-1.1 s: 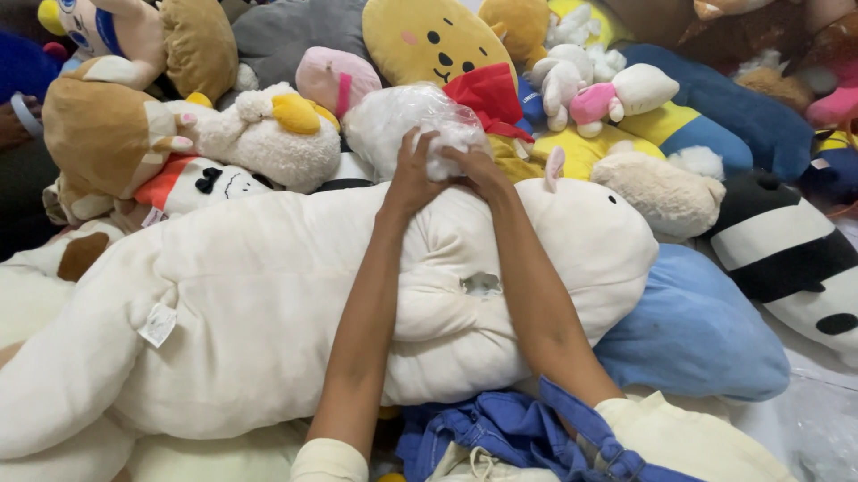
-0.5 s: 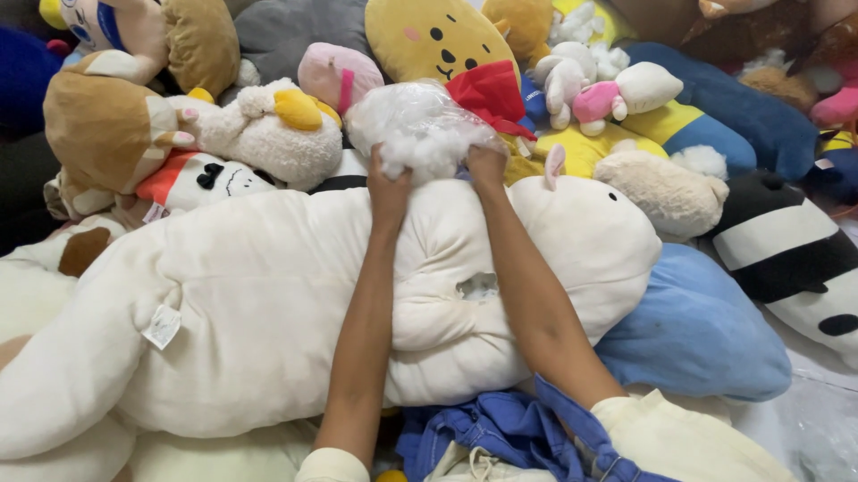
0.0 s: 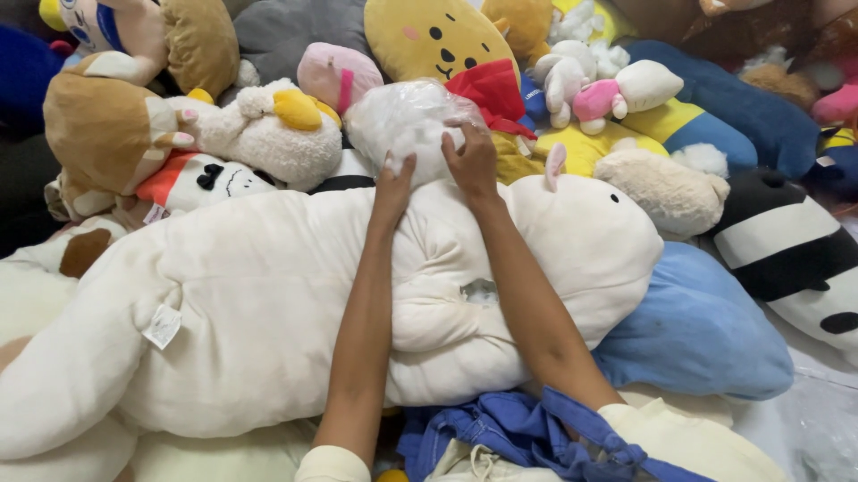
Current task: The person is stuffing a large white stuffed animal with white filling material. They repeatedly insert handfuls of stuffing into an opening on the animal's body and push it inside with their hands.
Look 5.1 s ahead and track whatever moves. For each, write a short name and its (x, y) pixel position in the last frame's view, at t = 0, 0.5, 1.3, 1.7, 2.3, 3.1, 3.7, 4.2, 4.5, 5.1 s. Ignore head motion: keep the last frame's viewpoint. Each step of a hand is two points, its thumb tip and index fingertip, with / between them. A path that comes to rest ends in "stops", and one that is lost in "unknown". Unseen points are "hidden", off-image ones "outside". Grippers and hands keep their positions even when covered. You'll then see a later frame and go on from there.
handful of white fiber stuffing: (426, 159) (417, 163) (430, 161) (429, 165) (440, 161) (427, 169) (427, 177) (468, 147) (464, 150) (464, 153)
left hand: (415, 146)/(394, 144) (399, 131)/(409, 144) (413, 166)/(414, 154) (410, 168)/(414, 162) (415, 169)/(412, 150) (421, 159)/(422, 149) (408, 153)/(428, 166) (436, 175)/(441, 168) (432, 175)/(420, 164) (450, 138)/(453, 142)
right hand: (444, 133)/(448, 123) (410, 180)/(422, 142) (436, 148)/(455, 140) (423, 153)/(447, 147) (453, 140)/(465, 137) (431, 173)/(422, 151) (418, 196)/(426, 161) (485, 142)/(506, 129) (478, 141)/(496, 126) (462, 160)/(478, 146)

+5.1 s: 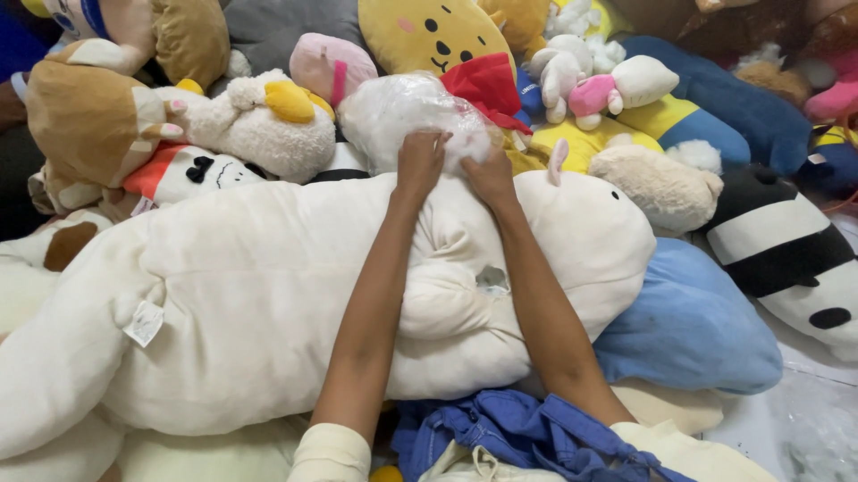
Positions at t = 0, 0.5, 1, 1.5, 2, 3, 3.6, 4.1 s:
handful of white fiber stuffing: (461, 147) (454, 146) (434, 152) (435, 148) (429, 156) (392, 166) (394, 170) (383, 167)
left hand: (448, 132)/(450, 136) (434, 165)/(424, 160) (421, 163)/(420, 163) (417, 151)/(409, 140) (418, 162)/(418, 142) (380, 176)/(380, 145) (377, 161)/(372, 139) (370, 172)/(355, 152)
right hand: (460, 154)/(475, 140) (472, 144)/(488, 119) (439, 170)/(444, 157) (452, 149)/(463, 161) (442, 164)/(450, 167) (435, 160)/(446, 158) (408, 202)/(394, 187) (419, 189)/(412, 172)

